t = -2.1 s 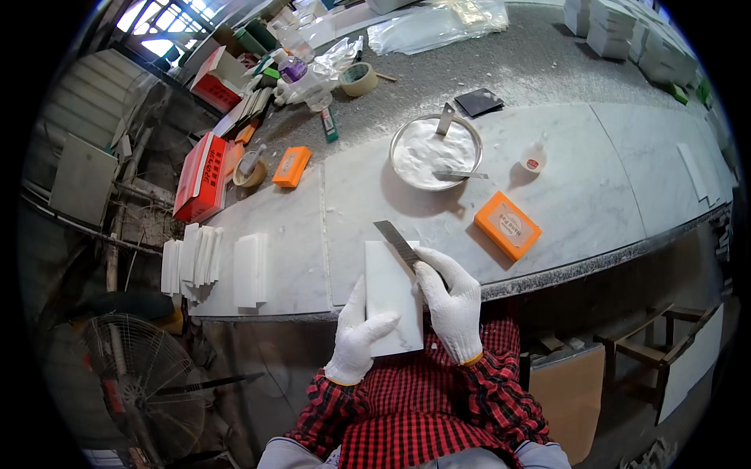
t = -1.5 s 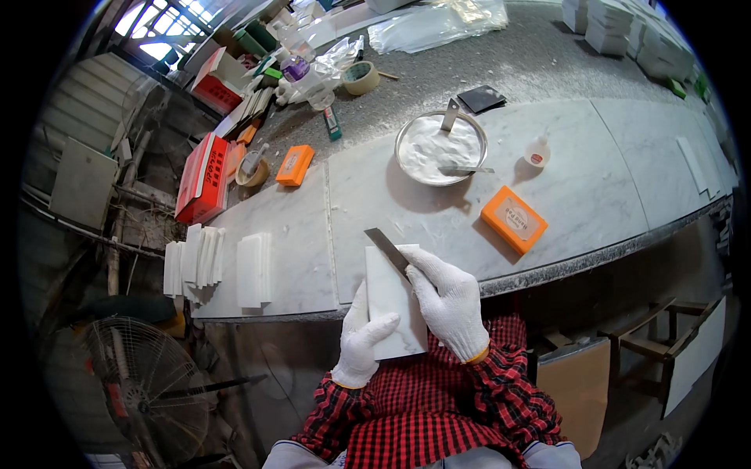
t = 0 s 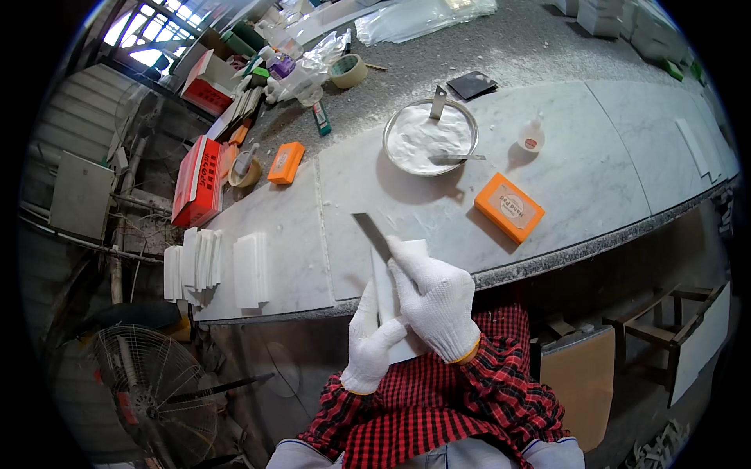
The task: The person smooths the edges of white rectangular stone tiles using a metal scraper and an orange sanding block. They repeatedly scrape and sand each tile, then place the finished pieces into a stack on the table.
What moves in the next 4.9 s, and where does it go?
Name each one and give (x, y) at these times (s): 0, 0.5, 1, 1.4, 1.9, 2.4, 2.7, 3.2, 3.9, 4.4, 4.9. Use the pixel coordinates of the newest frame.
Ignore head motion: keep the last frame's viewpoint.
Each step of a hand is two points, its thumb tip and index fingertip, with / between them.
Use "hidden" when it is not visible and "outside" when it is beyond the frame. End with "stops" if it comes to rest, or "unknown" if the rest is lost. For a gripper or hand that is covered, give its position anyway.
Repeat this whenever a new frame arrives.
white marble tile: (395, 300) (397, 301) (400, 298) (399, 301) (408, 300) (407, 299) (408, 300) (408, 300) (406, 301) (403, 303) (400, 273)
pointed metal scraper blade: (375, 238) (381, 236) (386, 230) (380, 233) (382, 245) (376, 251) (379, 251) (428, 224) (397, 248) (414, 246) (528, 268)
left hand: (403, 325)/(383, 267) (405, 318)/(387, 267) (406, 317)/(386, 265) (407, 319)/(388, 266) (408, 316)/(400, 266) (402, 316)/(397, 266) (403, 318)/(394, 268) (401, 317)/(397, 265) (399, 317)/(397, 267) (390, 319)/(397, 276) (393, 289)/(389, 246)
right hand: (397, 265)/(394, 237) (400, 263)/(397, 235) (405, 255)/(403, 226) (404, 259)/(401, 231) (408, 267)/(400, 240) (405, 273)/(395, 247) (404, 277)/(395, 253) (445, 243)/(434, 223) (423, 270)/(417, 247) (445, 264)/(432, 245) (530, 294)/(531, 263)

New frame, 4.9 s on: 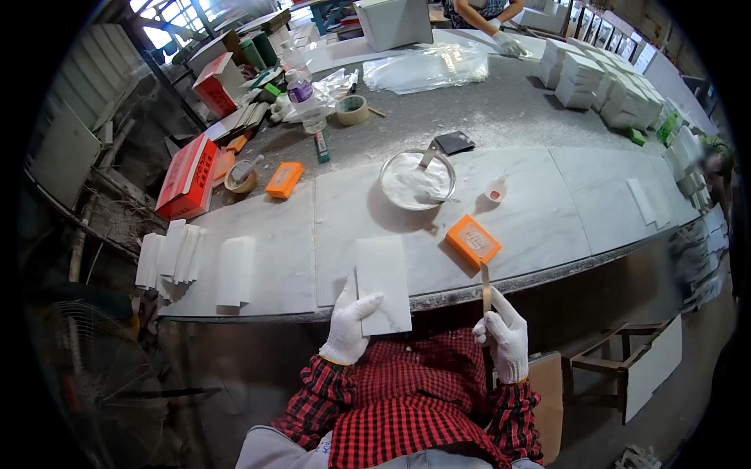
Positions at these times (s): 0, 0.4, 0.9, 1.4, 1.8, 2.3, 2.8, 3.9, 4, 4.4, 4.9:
white marble tile: (383, 285) (393, 265) (395, 265) (392, 258) (397, 261) (459, 294) (484, 322) (516, 331) (513, 329) (504, 335) (471, 318)
pointed metal scraper blade: (486, 291) (511, 290) (531, 274) (488, 211) (460, 183) (453, 183) stops
left hand: (377, 297)/(374, 263) (384, 272)/(382, 244) (390, 280)/(378, 238) (384, 289)/(365, 244) (379, 288)/(385, 264) (447, 294)/(434, 245) (456, 254)/(443, 229) (520, 312)/(527, 299) (517, 311)/(524, 298) (506, 315)/(515, 300) (465, 288)/(472, 273)
right hand: (488, 310)/(488, 288) (509, 308)/(506, 309) (534, 291)/(529, 284) (506, 226)/(512, 235) (472, 189)/(478, 181) (468, 304)/(470, 286) (502, 321)/(488, 310) (513, 338)/(480, 340) (509, 335)/(478, 339) (462, 340)/(462, 339) (457, 324)/(446, 333)

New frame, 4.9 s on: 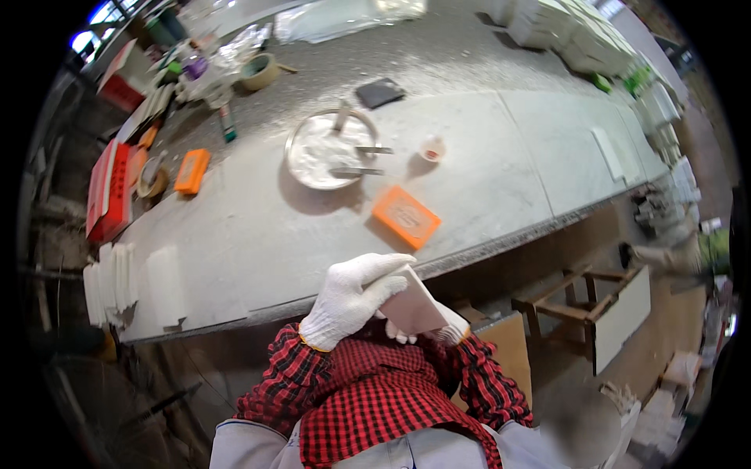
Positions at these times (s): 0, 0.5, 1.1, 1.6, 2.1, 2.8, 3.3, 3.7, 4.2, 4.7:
white marble tile: (413, 305) (349, 274) (346, 275) stops
flat metal scraper blade: (357, 171) (357, 171) (357, 171) (349, 169) (363, 172) (357, 177) (356, 230) (354, 235) stops
left hand: (399, 281)/(406, 261) (331, 255)/(332, 235) (323, 260)/(322, 237) (322, 257)/(320, 235) (323, 259)/(321, 236) stops
right hand: (400, 306)/(390, 315) (394, 213)/(405, 189) (361, 179)/(369, 156) (371, 165)/(368, 152) (388, 173)/(392, 170) (383, 178)/(381, 178) (383, 226)/(378, 224) (380, 232)/(379, 225) (378, 235)/(377, 225) (380, 239)/(378, 227)

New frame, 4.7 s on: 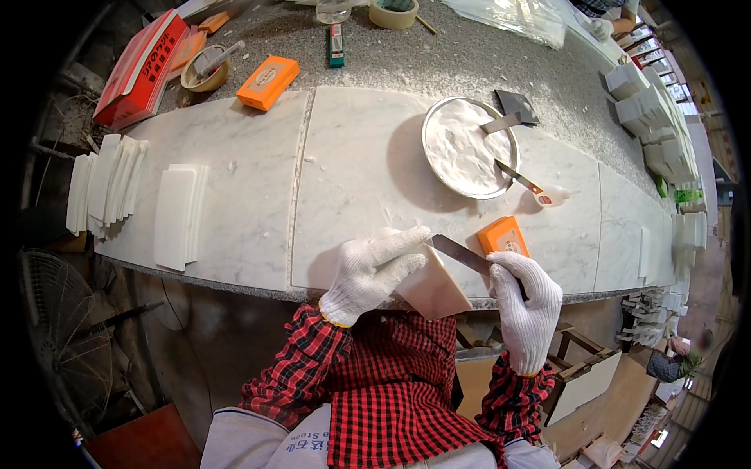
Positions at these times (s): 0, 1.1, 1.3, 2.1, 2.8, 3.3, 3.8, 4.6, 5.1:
white marble tile: (432, 285) (425, 281) (427, 280) (423, 282) (423, 283) (423, 284) (422, 284) (411, 295) (420, 291)
flat metal scraper blade: (462, 254) (488, 195) stops
small plastic glue bottle: (552, 197) (552, 197) (555, 194) (472, 286) (473, 281) (472, 279) (474, 278) (558, 210) (562, 215)
left hand: (416, 262)/(422, 231) (414, 249)/(417, 218) (416, 247)/(413, 204) (415, 257)/(409, 199) (420, 258)/(413, 200) (421, 257)/(413, 199) (421, 258)/(413, 199) (418, 285)/(407, 211) (434, 265)/(427, 181)
right hand: (494, 271)/(495, 258) (549, 212)/(566, 200) (540, 192)/(549, 180) (480, 274)/(468, 276) (484, 266)/(472, 274) (481, 264)/(472, 275) (483, 266)/(472, 273) (554, 211)/(561, 204) (440, 298)/(451, 273)

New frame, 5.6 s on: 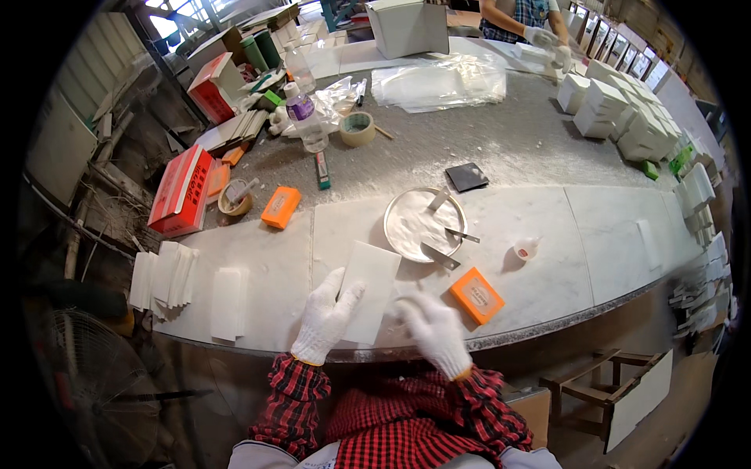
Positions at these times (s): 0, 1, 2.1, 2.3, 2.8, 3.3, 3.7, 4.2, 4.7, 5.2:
white marble tile: (367, 293) (381, 255) (385, 239) (336, 274) (359, 310) (366, 312) (368, 313) (365, 310) (362, 309) (359, 307)
flat metal scraper blade: (440, 257) (437, 238) (455, 247) (456, 259) (420, 292) (354, 298) (374, 315) (368, 302) (394, 318) (381, 298)
left hand: (361, 283)/(358, 270) (380, 247)/(375, 232) (364, 249)/(377, 227) (319, 287)/(323, 267) (347, 313)/(355, 296) (358, 315)/(361, 290) (358, 317)/(362, 293) (353, 319)/(360, 295) (358, 320)/(362, 297) (351, 317)/(348, 292)
right hand: (410, 301)/(411, 296) (456, 251)/(455, 237) (460, 265)/(466, 244) (461, 276)/(463, 258) (449, 286)/(439, 289) (377, 283)/(376, 289) (394, 304)/(392, 301) (391, 290)/(386, 290) (411, 304)/(407, 303) (449, 307)/(436, 305)

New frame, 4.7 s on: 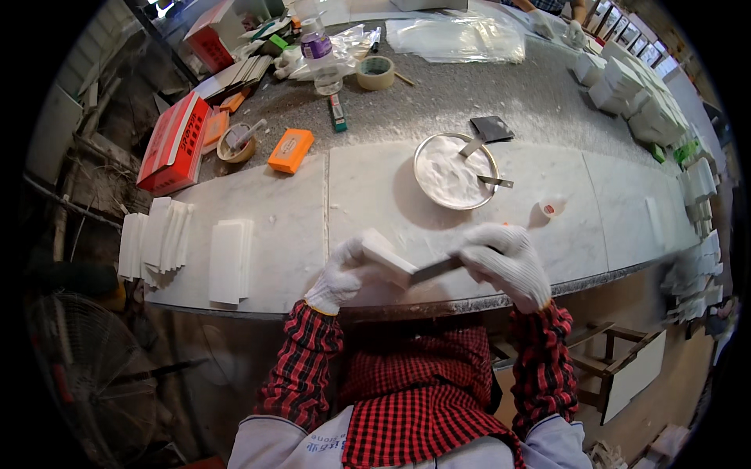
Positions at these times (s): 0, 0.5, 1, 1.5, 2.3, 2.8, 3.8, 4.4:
white marble tile: (386, 261) (383, 260) (384, 244) (383, 244) (376, 252) (391, 245) (417, 308) (400, 289)
flat metal scraper blade: (438, 269) (416, 247) (399, 229) (396, 227) (388, 220) (464, 242) (492, 242) (474, 284)
left hand: (382, 273)/(387, 247) (373, 271)/(371, 242) (379, 253)/(379, 228) (386, 255)/(380, 241) (376, 259)/(375, 244) (386, 244)/(380, 225) (415, 257)/(423, 253) (429, 267)/(430, 243)
right hand: (456, 252)/(448, 252) (490, 258)/(473, 256) (418, 251)/(399, 235) (413, 246)/(391, 230) (410, 247)/(387, 229) (473, 266)/(452, 251) (498, 258)/(497, 255) (485, 287)/(489, 291)

